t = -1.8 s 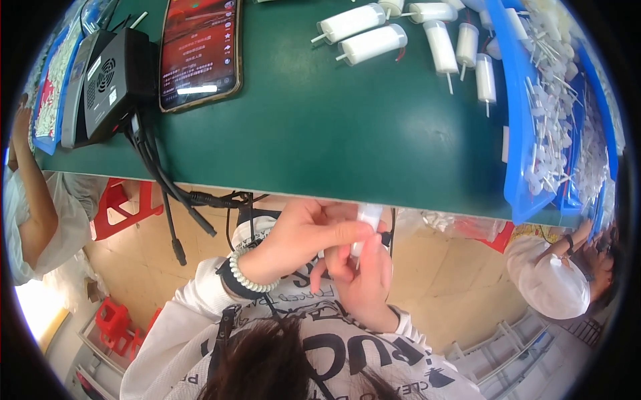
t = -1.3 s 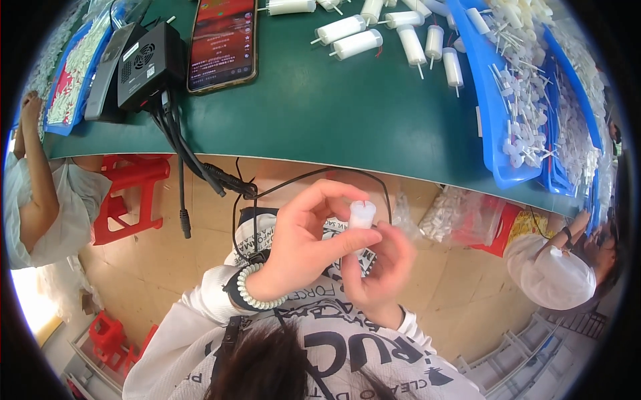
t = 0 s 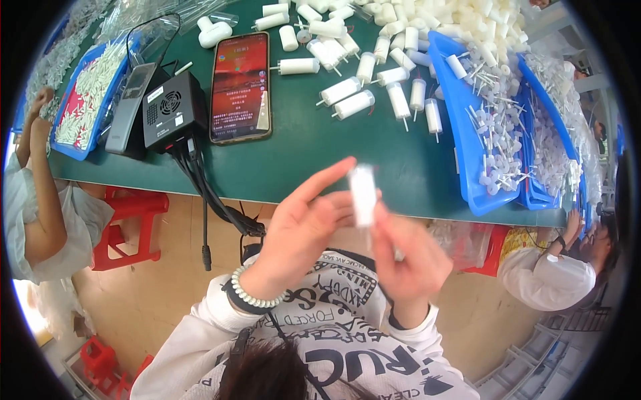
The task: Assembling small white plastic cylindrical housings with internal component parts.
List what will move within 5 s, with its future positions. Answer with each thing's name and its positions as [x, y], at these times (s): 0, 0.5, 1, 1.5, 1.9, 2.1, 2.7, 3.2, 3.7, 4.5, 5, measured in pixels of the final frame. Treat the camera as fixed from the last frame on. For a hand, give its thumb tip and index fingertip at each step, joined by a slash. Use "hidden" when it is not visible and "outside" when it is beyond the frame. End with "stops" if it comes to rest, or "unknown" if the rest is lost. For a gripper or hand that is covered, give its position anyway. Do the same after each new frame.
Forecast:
assembled white cylinder in clear housing: [363, 195] [382, 124] stops
white foam cylinder: hidden hidden hidden [372, 197] [376, 202] [384, 204] [374, 199] [390, 215] [388, 220] [377, 229] [383, 245]
translucent cap with rod and wires: hidden hidden hidden hidden hidden hidden hidden [463, 214] [451, 248] [430, 239] [407, 250]
left hand: [330, 203]/[349, 159] [315, 206]/[330, 182] [336, 215]/[354, 191] [354, 212]/[356, 193] [361, 212]/[358, 199] [370, 211]/[366, 199] [362, 211]/[357, 196] [374, 235]/[377, 206] [373, 235]/[379, 213] [364, 242]/[371, 217] [366, 257]/[373, 237]
right hand: [370, 225]/[376, 207] [422, 128]/[415, 93] outside [493, 170]/[504, 166] [503, 180]/[509, 178] [505, 184]/[508, 173] [523, 147]/[528, 126] [464, 219]/[478, 198] [446, 252]/[474, 242] [425, 244]/[443, 231] [396, 264]/[410, 233]

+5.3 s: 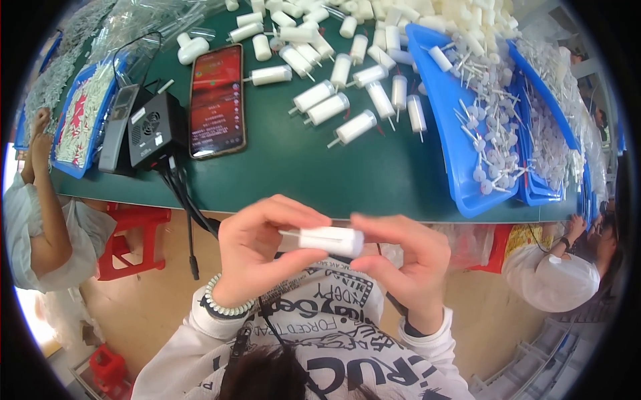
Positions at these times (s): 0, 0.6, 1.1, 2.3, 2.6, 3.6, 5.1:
white foam cylinder: [327, 240] [213, 242] [238, 224] [322, 232] [325, 245] [330, 262] [333, 260]
translucent cap with rod and wires: [356, 244] [236, 264] [231, 252] [297, 235] [299, 247] [302, 266] hidden
clear plastic tube housing: hidden hidden [242, 125] [368, 236] [372, 248] [377, 258] [372, 261]
left hand: [316, 252]/[307, 222] [205, 253]/[199, 201] [227, 238]/[228, 199] [301, 245]/[304, 215] [300, 258]/[301, 227] [300, 279]/[308, 252] [308, 269]/[315, 250]
right hand: [355, 254]/[366, 211] [205, 28]/[207, 23] [257, 145]/[246, 108] [356, 250]/[353, 216] [359, 261]/[354, 231] [363, 270]/[363, 240] [354, 278]/[358, 242]

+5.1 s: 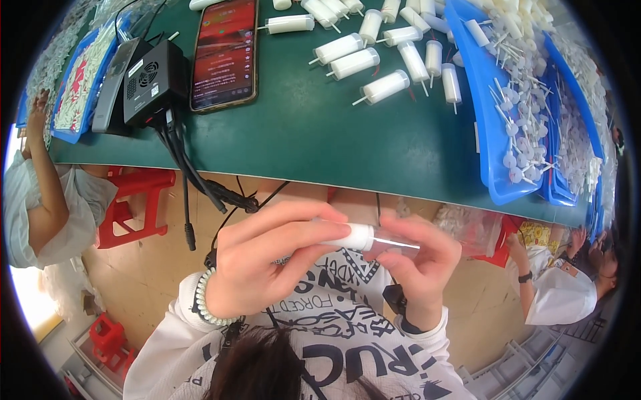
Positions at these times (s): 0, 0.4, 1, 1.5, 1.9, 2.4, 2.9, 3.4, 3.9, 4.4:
white foam cylinder: [352, 237] [359, 238] [349, 238] [341, 219] [339, 225] [332, 228] [334, 224] [330, 226] [332, 226] [336, 222]
translucent cap with rod and wires: hidden [328, 237] [337, 229] [343, 201] [341, 209] [339, 206] [337, 203] [337, 208] [336, 205] [335, 202]
clear plastic tube housing: [395, 243] [391, 242] [352, 240] [341, 221] [339, 226] [332, 230] [334, 224] [330, 226] [332, 226] [336, 222]
left hand: [322, 245]/[332, 225] [326, 250]/[335, 208] [334, 248]/[346, 212] [337, 208]/[340, 198] [336, 210]/[339, 201] [335, 206]/[333, 203] [329, 203]/[332, 199] [329, 204]/[322, 215] [331, 203]/[326, 214] [332, 210]/[340, 220]
right hand: [372, 260]/[382, 219] [371, 250]/[388, 212] [350, 247]/[342, 239] [356, 215]/[321, 217] [350, 216]/[319, 210] [355, 214]/[310, 213] [352, 218]/[315, 237] [344, 223]/[308, 240] [350, 219]/[312, 241] [356, 207]/[331, 240]

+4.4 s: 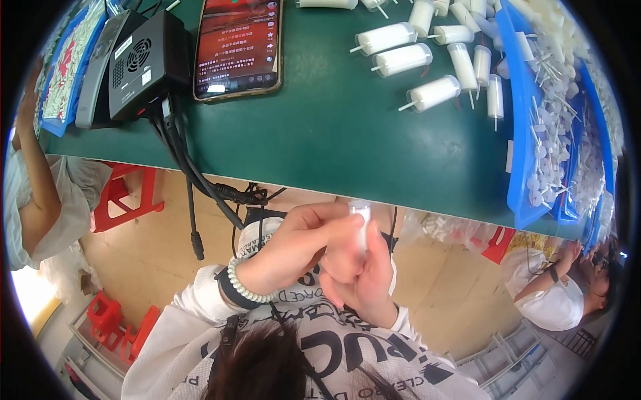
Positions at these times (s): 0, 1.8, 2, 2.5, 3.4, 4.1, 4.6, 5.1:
white foam cylinder: [360, 230] [352, 221] [353, 221] [350, 219] [382, 293] [381, 267] [379, 262] [380, 239]
translucent cap with rod and wires: [360, 208] [357, 202] [356, 202] [357, 195] [390, 264] [384, 235] [377, 234] [378, 212]
clear plastic tube housing: [360, 230] [352, 221] [353, 221] [350, 219] [382, 293] [381, 267] [379, 262] [380, 239]
left hand: [357, 218]/[362, 226] [363, 212]/[354, 217] [363, 211]/[356, 213] [363, 204]/[357, 209] [379, 285]/[394, 282] [379, 261]/[389, 247] [383, 267]/[374, 259] [383, 243]/[384, 218]
right hand: [381, 216]/[352, 250] [368, 226]/[330, 212] [359, 232]/[330, 209] [362, 223]/[332, 205] [373, 300]/[378, 291] [370, 287]/[384, 266] [373, 271]/[380, 259] [368, 267]/[380, 246]

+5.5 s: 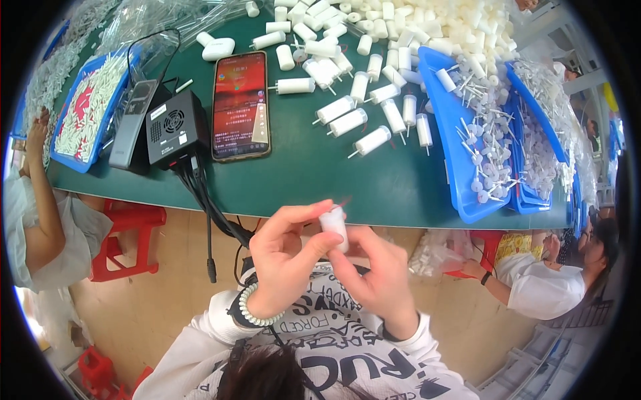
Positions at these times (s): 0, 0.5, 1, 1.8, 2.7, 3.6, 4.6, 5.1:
white foam cylinder: [335, 230] [299, 105] stops
translucent cap with rod and wires: [332, 214] [284, 110] stops
clear plastic tube housing: [335, 230] [299, 105] stops
white foam cylinder: hidden hidden [363, 54] [364, 206] [359, 206] [365, 230] [319, 224] [227, 224]
translucent cap with rod and wires: hidden hidden hidden hidden [492, 120] [448, 248] [348, 225] [258, 217]
left hand: [333, 239]/[321, 197] [313, 214]/[286, 157] [303, 202]/[299, 160] [361, 219]/[361, 196] [357, 217]/[359, 193] [353, 241]/[358, 206] [311, 235]/[312, 211] [240, 235]/[220, 209]
right hand: [337, 251]/[343, 236] [318, 108]/[342, 92] [372, 75]/[382, 59] [492, 166]/[493, 160] [491, 127]/[493, 115] [428, 252]/[436, 238] [346, 240]/[350, 212] [230, 18]/[221, 12]

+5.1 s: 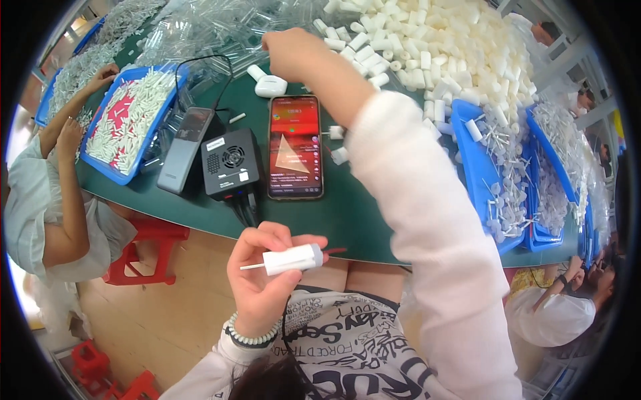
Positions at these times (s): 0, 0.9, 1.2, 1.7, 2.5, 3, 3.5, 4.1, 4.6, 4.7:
white foam cylinder: [288, 260] [340, 257] [353, 263] [374, 271] [395, 288] [386, 297] [384, 291] [392, 298] [377, 277] [374, 276]
translucent cap with rod and wires: [317, 256] [316, 262] [330, 266] [348, 275] [375, 288] [370, 292] [366, 284] [375, 294] [370, 269] [368, 267]
clear plastic tube housing: hidden [393, 255] [395, 266] [408, 273] [396, 289] [388, 298] [384, 291] [392, 298] [377, 277] [374, 276]
left hand: [299, 270]/[283, 247] [326, 270]/[328, 244] [337, 274]/[344, 250] [357, 277]/[369, 258] [371, 299]/[383, 271] [367, 300]/[373, 279] [361, 297]/[364, 276] [368, 303]/[373, 283] [369, 281]/[369, 262] [366, 275]/[369, 263]
right hand: [280, 58]/[270, 50] [384, 263]/[375, 235] [393, 275]/[383, 250] [394, 281]/[389, 260] [391, 294]/[388, 278] [386, 305]/[377, 298] [408, 307]/[401, 279] [395, 313]/[399, 287] [383, 287]/[378, 274] [381, 283]/[373, 272]

